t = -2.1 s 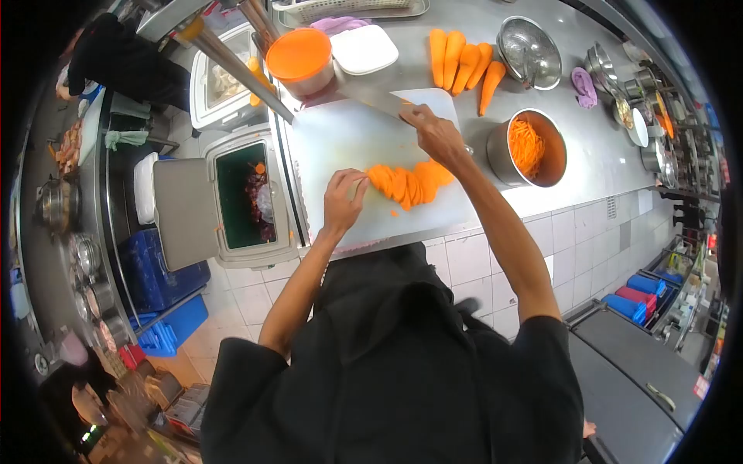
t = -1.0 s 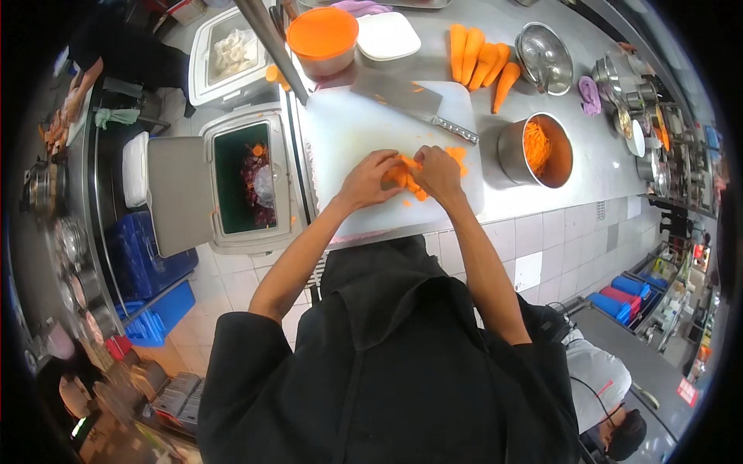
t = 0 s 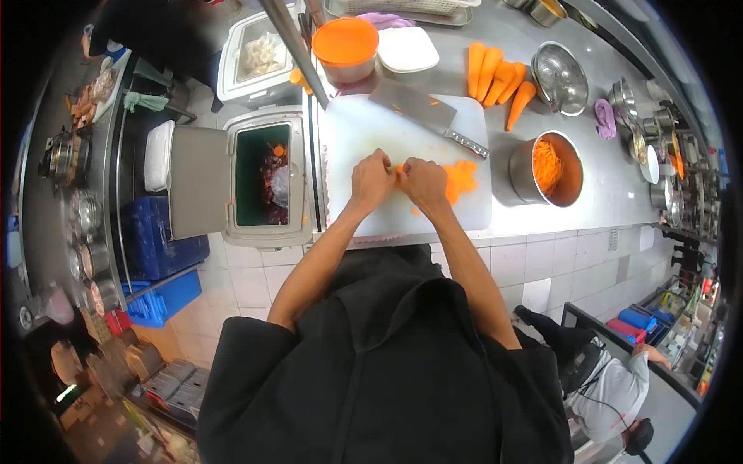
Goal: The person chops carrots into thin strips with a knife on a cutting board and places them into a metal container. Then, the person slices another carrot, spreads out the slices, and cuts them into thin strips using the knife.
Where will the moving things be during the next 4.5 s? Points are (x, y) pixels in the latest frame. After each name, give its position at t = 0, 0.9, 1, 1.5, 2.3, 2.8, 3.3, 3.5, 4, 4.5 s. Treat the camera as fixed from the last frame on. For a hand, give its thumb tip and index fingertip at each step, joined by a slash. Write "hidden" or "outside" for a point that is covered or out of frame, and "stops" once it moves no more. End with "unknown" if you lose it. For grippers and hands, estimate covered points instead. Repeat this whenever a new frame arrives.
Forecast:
pile of carrot slices: (420, 180) (438, 182) (437, 181) (436, 185) (430, 185) (438, 183) (439, 181) (432, 179) stops
left hand: (392, 166)/(385, 161) (441, 200)/(449, 169) (442, 194)/(446, 165) (435, 205)/(441, 163) (428, 200)/(429, 159) (438, 202)/(440, 163) (445, 203)/(453, 165) (460, 204)/(463, 165) (465, 192)/(468, 159) (461, 197)/(473, 169)
right hand: (402, 169)/(407, 169) (454, 190)/(463, 185) (452, 186)/(461, 183) (451, 182)/(455, 177) (431, 171)/(431, 167) (461, 194)/(465, 190) (475, 186)/(482, 178) (476, 166)/(483, 161) (478, 186)/(486, 180) (476, 177)/(478, 174)

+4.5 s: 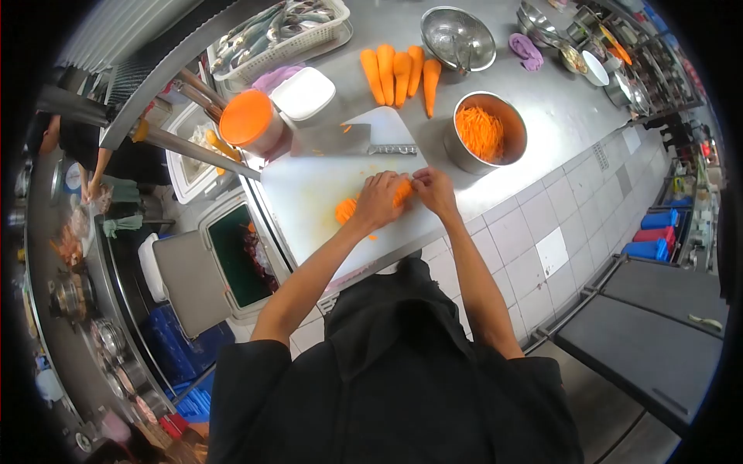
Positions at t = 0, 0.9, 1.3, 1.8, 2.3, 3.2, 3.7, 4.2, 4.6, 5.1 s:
left hand: (407, 204)/(406, 173) (388, 220)/(383, 186) (384, 219)/(370, 183) (411, 208)/(405, 173) (408, 200)/(411, 175) (414, 205)/(413, 175) (395, 192)/(389, 166) (375, 225)/(359, 190) (374, 232)/(360, 196) (373, 234)/(364, 198)
right hand: (415, 178)/(416, 173) (415, 182)/(414, 178) (412, 181)/(411, 179) (423, 177)/(418, 175) (406, 435)/(517, 432) (448, 274)/(460, 285) (450, 286)/(453, 283) (453, 290)/(449, 281) (445, 274)/(449, 274) (385, 154)/(386, 144)

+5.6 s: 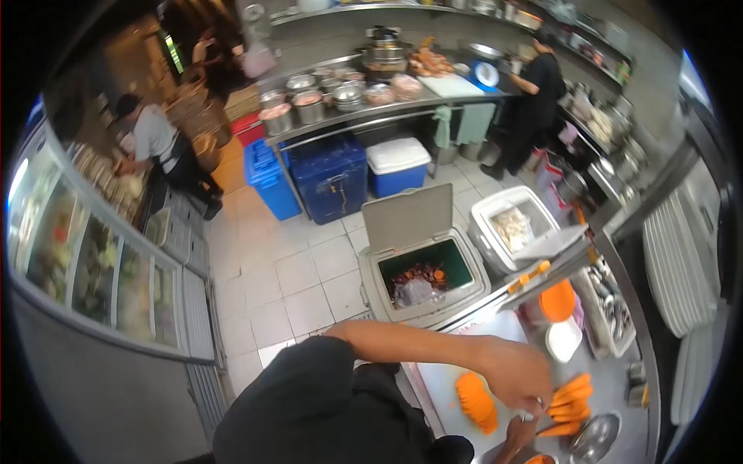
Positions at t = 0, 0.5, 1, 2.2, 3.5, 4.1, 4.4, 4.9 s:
steel cleaver knife: (518, 393) (516, 406) (513, 417) (479, 431) (480, 429) (481, 428) (484, 426) (487, 421)
left hand: (531, 410)/(530, 404) outside (505, 417)/(505, 413) (489, 424)/(498, 425) stops
right hand: (513, 400)/(535, 393) (514, 420)/(528, 415) (510, 440)/(526, 435) (472, 452)/(483, 448) (475, 449)/(486, 447) (474, 450)/(486, 445) (474, 450)/(485, 446) (478, 442)/(491, 437)

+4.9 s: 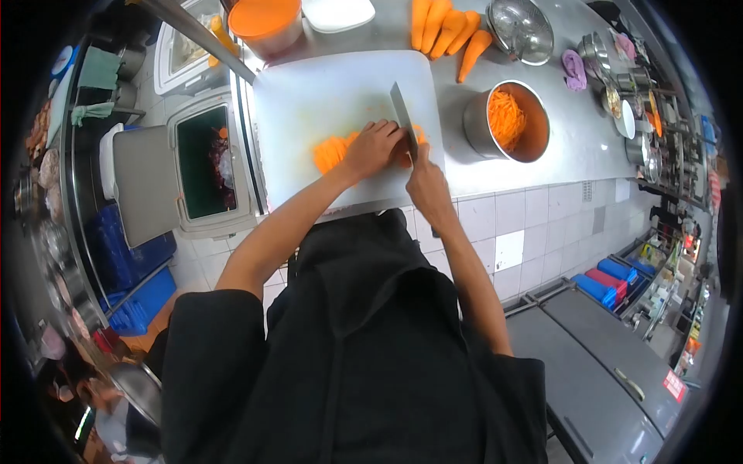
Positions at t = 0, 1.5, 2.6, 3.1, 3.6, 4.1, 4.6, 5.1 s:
steel cleaver knife: (407, 128) (407, 118) (401, 121) (404, 141) (399, 125) (398, 135) (399, 141) (395, 144)
left hand: (400, 142)/(401, 135) (392, 142)/(396, 136) (393, 143)/(397, 135) (393, 143)/(397, 130) (393, 141)/(394, 131) (391, 145)/(391, 134) (380, 145)/(386, 136) (381, 149)/(387, 134)
right hand: (420, 169)/(422, 150) (415, 146)/(424, 133) (414, 156)/(418, 138) (417, 182)/(420, 163) (414, 163)/(416, 147) (410, 173)/(413, 158) (413, 183)/(415, 168) (409, 196)/(410, 171)

